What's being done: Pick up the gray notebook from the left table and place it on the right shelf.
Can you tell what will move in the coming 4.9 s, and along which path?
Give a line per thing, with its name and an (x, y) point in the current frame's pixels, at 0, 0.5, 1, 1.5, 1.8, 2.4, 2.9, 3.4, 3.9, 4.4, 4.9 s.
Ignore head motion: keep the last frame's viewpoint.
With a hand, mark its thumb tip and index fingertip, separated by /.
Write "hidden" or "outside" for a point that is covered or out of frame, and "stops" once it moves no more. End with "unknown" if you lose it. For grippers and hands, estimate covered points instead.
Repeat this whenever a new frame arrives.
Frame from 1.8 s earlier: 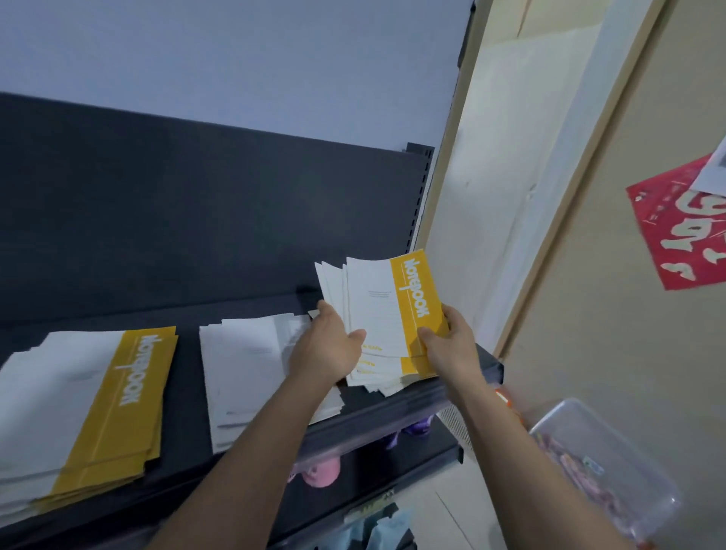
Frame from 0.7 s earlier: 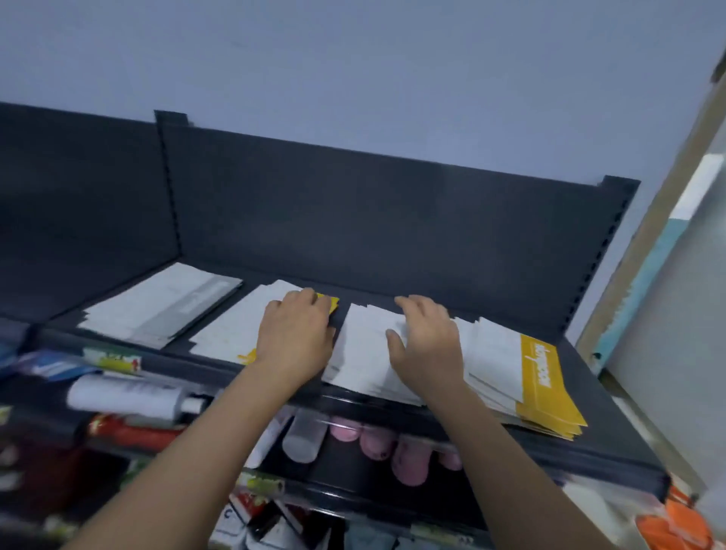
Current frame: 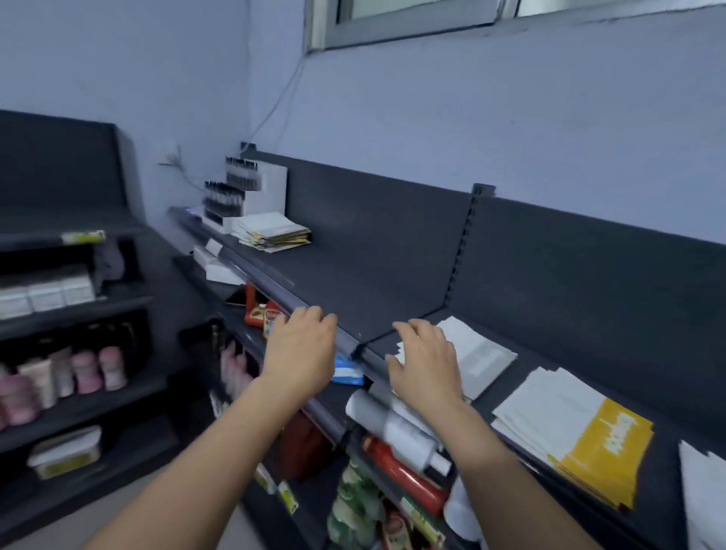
left hand: (330, 351)/(327, 330) (243, 286)/(246, 276) (234, 247)/(236, 238) (235, 231)/(235, 225) (239, 223)/(242, 220) (265, 224)/(261, 229) (259, 225)/(260, 230) (257, 226)/(254, 222) (259, 224)/(257, 223) (260, 224)/(260, 223) (258, 222)/(257, 217)
right hand: (389, 350)/(394, 318) (289, 292)/(296, 271) (267, 250)/(273, 236) (260, 234)/(266, 226) (262, 233)/(271, 229) (282, 237)/(291, 241) (288, 237)/(290, 242) (285, 230)/(295, 239) (289, 231)/(297, 238) (289, 234)/(298, 239) (290, 234)/(292, 233)

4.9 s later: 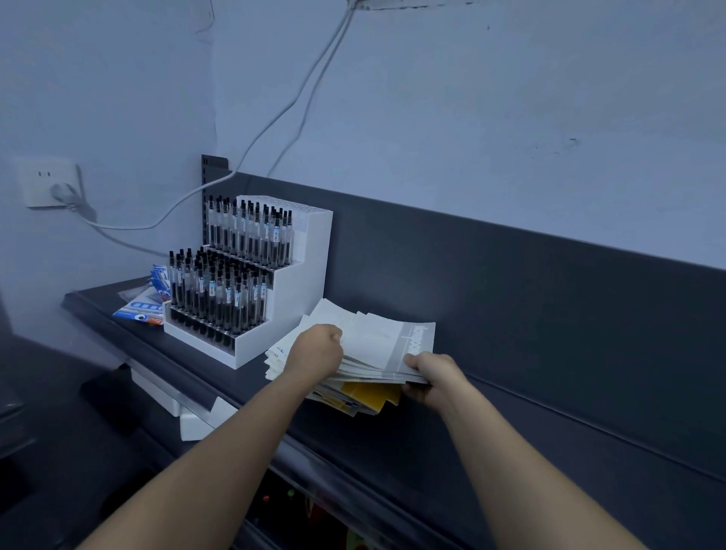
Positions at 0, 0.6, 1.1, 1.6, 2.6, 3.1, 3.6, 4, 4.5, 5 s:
gray and white notebook bundle: (370, 344) (420, 326) (542, 373) outside outside outside outside outside outside outside
left hand: (324, 344)/(333, 340) (381, 337)/(372, 325) (497, 385)/(497, 358) outside outside unknown
right hand: (405, 365)/(406, 361) (453, 350)/(451, 337) (620, 440)/(603, 409) outside unknown

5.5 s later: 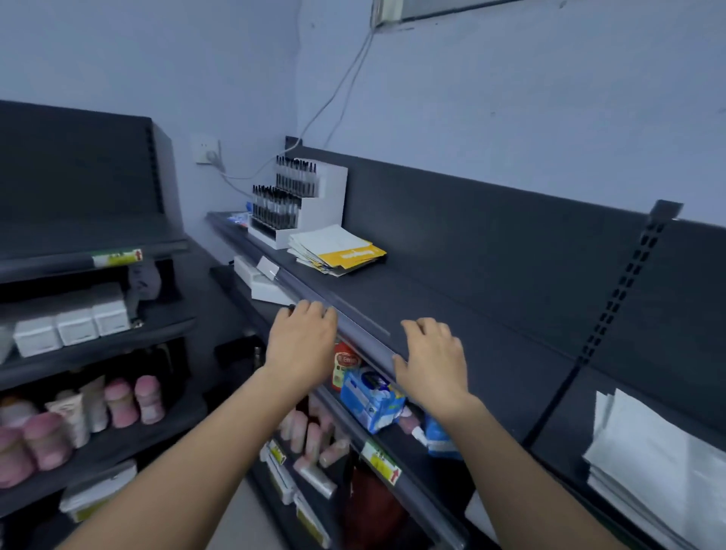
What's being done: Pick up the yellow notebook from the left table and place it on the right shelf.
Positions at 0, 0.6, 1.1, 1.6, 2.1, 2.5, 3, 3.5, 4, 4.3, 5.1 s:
yellow and white notebook bundle: (338, 247) (338, 247) (338, 247) (340, 251) (355, 252) (357, 247) (359, 245) (379, 248) (410, 268) (455, 292) (656, 396)
left hand: (329, 331)/(330, 311) (311, 263)/(310, 252) (320, 245)/(314, 240) (328, 246)/(323, 244) (330, 241)/(330, 237) (331, 234)/(323, 237) (338, 229)/(335, 236) (356, 241)/(349, 238) (381, 275)/(380, 259) (421, 295)/(420, 277) (588, 396)/(579, 362)
right hand: (396, 348)/(403, 316) (350, 273)/(358, 260) (342, 257)/(357, 257) (345, 255)/(364, 259) (367, 256)/(370, 252) (376, 248)/(378, 251) (379, 247)/(378, 252) (391, 260)/(400, 257) (426, 290)/(427, 278) (469, 315)/(485, 309) (696, 465)/(725, 431)

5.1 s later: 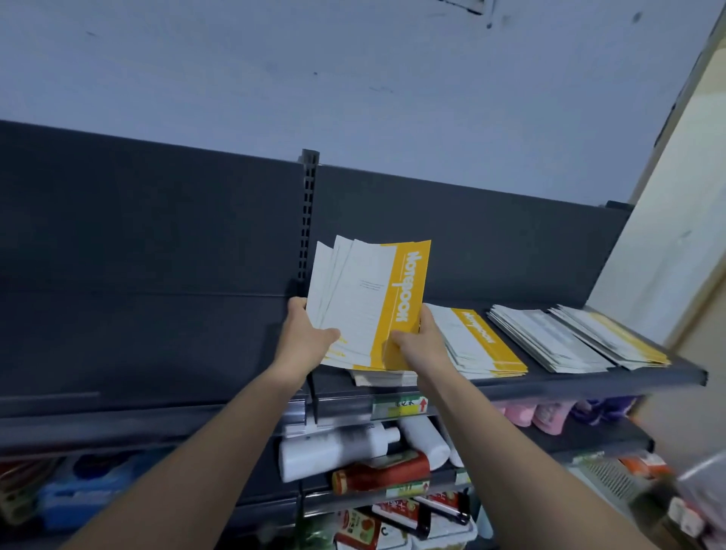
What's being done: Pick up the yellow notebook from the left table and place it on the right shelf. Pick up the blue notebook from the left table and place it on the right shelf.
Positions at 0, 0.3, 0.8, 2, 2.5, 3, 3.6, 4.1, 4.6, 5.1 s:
yellow and white notebook bundle: (368, 303) (396, 303) (451, 311) (465, 339) stops
left hand: (334, 327)/(317, 304) (365, 321)/(349, 302) (416, 312)/(411, 309) (422, 321)/(411, 316) (266, 336)/(250, 315) outside outside outside outside outside
right hand: (398, 332)/(399, 303) (421, 331)/(425, 307) (486, 336)/(486, 315) (467, 324)/(463, 305) (325, 321)/(319, 288) (69, 357)/(63, 307) outside outside outside outside

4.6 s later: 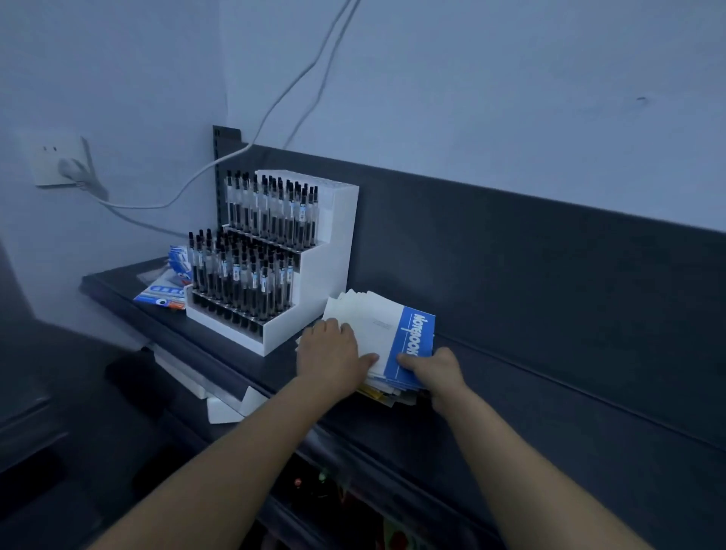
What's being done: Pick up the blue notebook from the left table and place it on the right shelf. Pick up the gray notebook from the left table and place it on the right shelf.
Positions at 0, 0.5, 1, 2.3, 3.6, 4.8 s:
blue and white notebook bundle: (377, 338) (397, 342) (423, 342) outside outside outside
gray and white notebook bundle: hidden hidden (344, 322) (344, 322) (344, 322) (372, 339)
left hand: (375, 346)/(344, 331) (356, 338)/(370, 332) (389, 348)/(380, 350) outside outside/(670, 516) (358, 351)/(338, 352)
right hand: (394, 357)/(418, 357) (437, 360)/(435, 365) (455, 352)/(453, 361) outside outside (405, 367)/(419, 368)

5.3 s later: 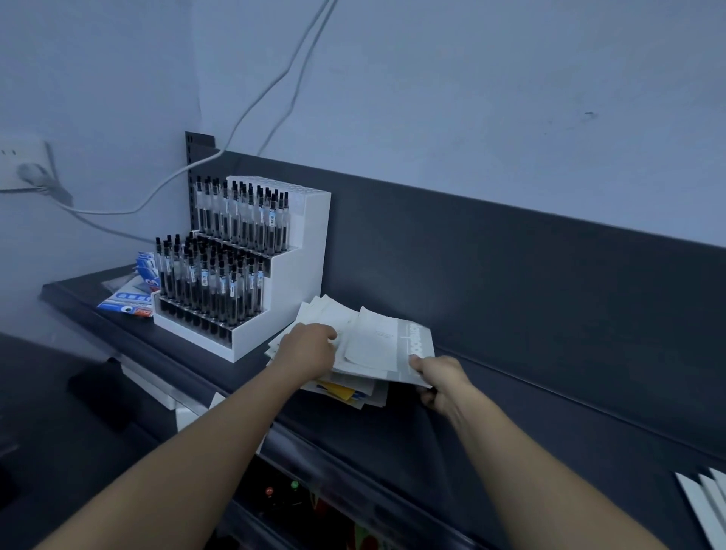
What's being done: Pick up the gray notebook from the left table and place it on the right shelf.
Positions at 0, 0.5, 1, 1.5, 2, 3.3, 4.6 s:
gray and white notebook bundle: (372, 344) (370, 344) (377, 343) (437, 347) (578, 419) hidden hidden
left hand: (326, 342)/(335, 331) (315, 342)/(318, 351) (325, 342)/(332, 341) (380, 342)/(376, 344) (474, 380)/(464, 366) outside outside
right hand: (411, 364)/(416, 367) (402, 356)/(408, 365) (408, 358)/(406, 358) (463, 350)/(453, 347) (591, 403)/(580, 392) unknown

